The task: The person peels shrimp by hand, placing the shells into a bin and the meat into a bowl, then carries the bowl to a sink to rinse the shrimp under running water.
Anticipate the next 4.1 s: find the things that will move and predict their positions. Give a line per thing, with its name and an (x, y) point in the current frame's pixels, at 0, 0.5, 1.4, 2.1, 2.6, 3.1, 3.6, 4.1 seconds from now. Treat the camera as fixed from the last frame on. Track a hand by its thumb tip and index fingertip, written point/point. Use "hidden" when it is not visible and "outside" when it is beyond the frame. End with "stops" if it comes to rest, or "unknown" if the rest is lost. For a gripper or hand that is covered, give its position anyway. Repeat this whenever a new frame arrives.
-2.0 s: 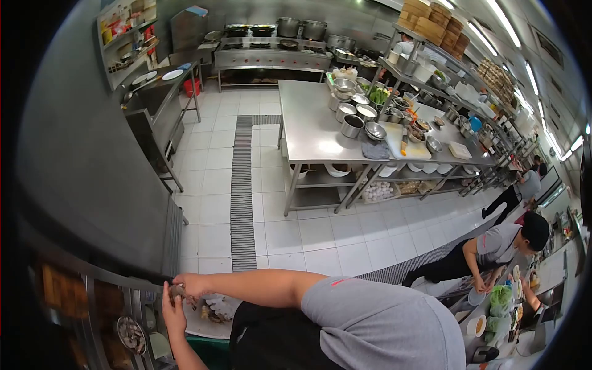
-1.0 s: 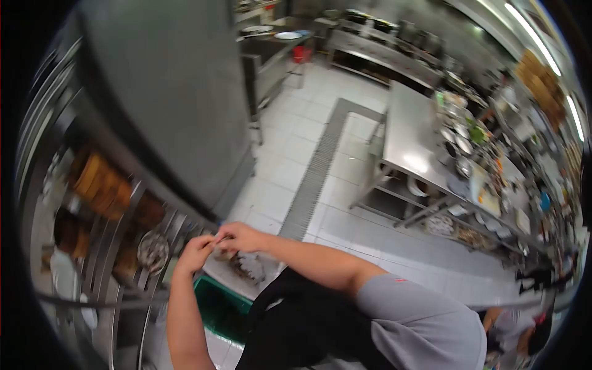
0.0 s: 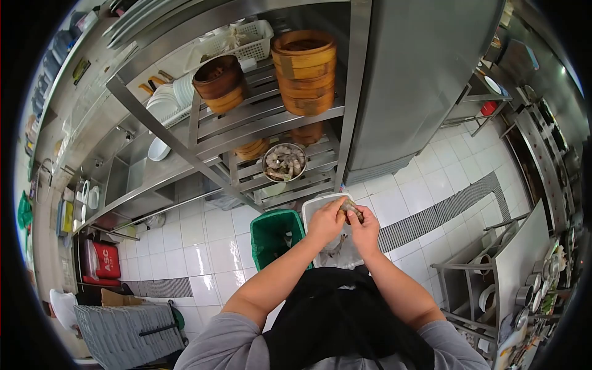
raw shrimp: (350, 208) (348, 203) (330, 213) (345, 215) (353, 220) (339, 223) (283, 154) (279, 149)
left hand: (342, 209)/(343, 195) (336, 203)/(345, 195) (323, 214)/(324, 202) (344, 210)/(343, 216) (349, 218)/(347, 214) (339, 214)/(337, 212) (284, 156)/(281, 151) (284, 184)/(276, 169)
right hand: (349, 210)/(350, 206) (352, 204)/(351, 200) (343, 210)/(341, 214) (348, 218)/(350, 212) (356, 215)/(358, 217) (344, 220)/(345, 216) (354, 216)/(353, 211) (359, 221)/(357, 219)

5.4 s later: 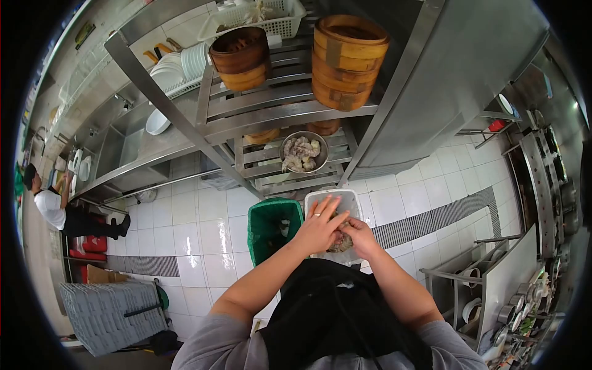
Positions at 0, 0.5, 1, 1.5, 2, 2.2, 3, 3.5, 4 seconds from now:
raw shrimp: (341, 240) (362, 222) (370, 222) (356, 215) (358, 212) (359, 213) (368, 206) (361, 206) (349, 207)
left hand: (338, 230)/(344, 213) (359, 223)/(354, 219) (347, 230)/(340, 222) (354, 218)/(359, 206) (358, 204)/(354, 203) (358, 208)/(358, 209) (363, 206)/(365, 189) (347, 201)/(355, 194) (349, 208)/(356, 197)
right hand: (342, 220)/(338, 218) (360, 216)/(365, 214) (368, 214)/(371, 210) (362, 208)/(363, 212) (364, 208)/(363, 209) (367, 209)/(366, 207) (368, 208)/(366, 203) (369, 207)/(364, 203) (359, 209)/(355, 210)

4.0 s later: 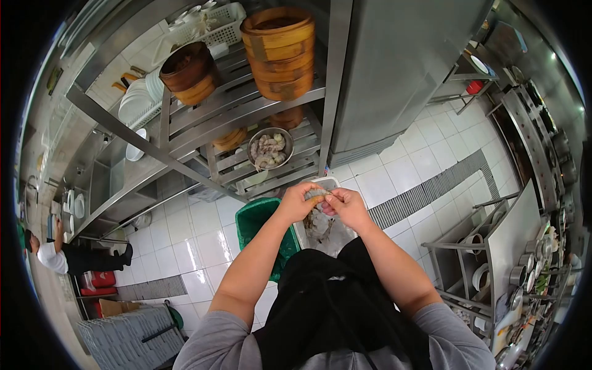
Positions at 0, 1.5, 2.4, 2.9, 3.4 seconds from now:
raw shrimp: (317, 194) (326, 206) (281, 176) (282, 179) (267, 161)
left hand: (318, 195)/(323, 184) (323, 200)/(323, 194) (282, 167)/(284, 167) (276, 175)/(278, 176) (267, 157)/(257, 148)
right hand: (328, 195)/(325, 197) (331, 198)/(329, 200) (319, 190)/(320, 187) (302, 185)/(300, 183) (289, 159)/(291, 163)

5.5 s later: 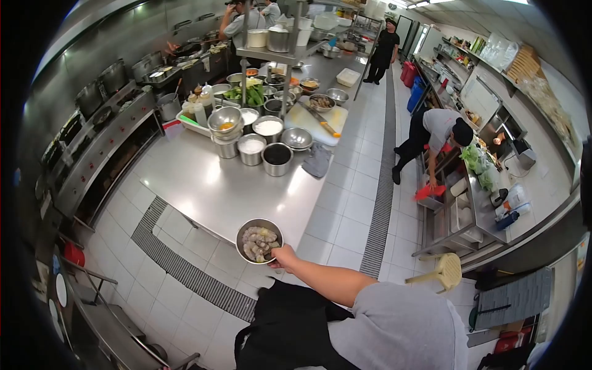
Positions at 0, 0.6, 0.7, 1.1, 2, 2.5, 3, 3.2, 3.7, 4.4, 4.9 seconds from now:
small steel bowl of shrimp: (259, 241) (139, 247) (120, 268) (93, 334) (105, 367) hidden hidden hidden hidden hidden (126, 366)
left hand: (153, 367)/(156, 365) outside outside unknown
right hand: (267, 249)/(265, 249) (148, 249)/(148, 248) (129, 266)/(129, 266) (93, 328)/(96, 328) (100, 366)/(104, 367) unknown

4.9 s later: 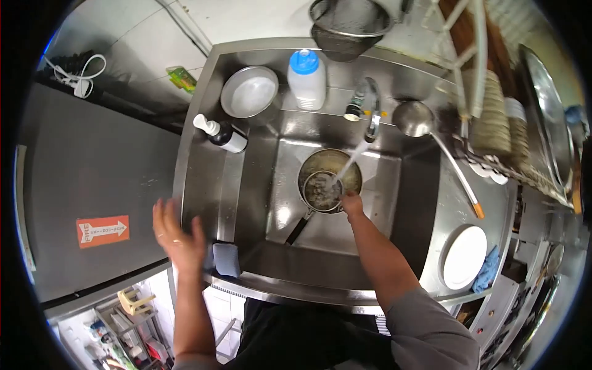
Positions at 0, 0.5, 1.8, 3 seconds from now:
small steel bowl of shrimp: (323, 191) (319, 188) (343, 171) (358, 162)
left hand: (198, 214)/(178, 199) (188, 222)/(176, 222) (347, 180)/(350, 144) (335, 160)/(333, 133)
right hand: (340, 192)/(342, 191) (331, 192)/(334, 191) (355, 189)/(360, 168) (363, 189)/(373, 170)

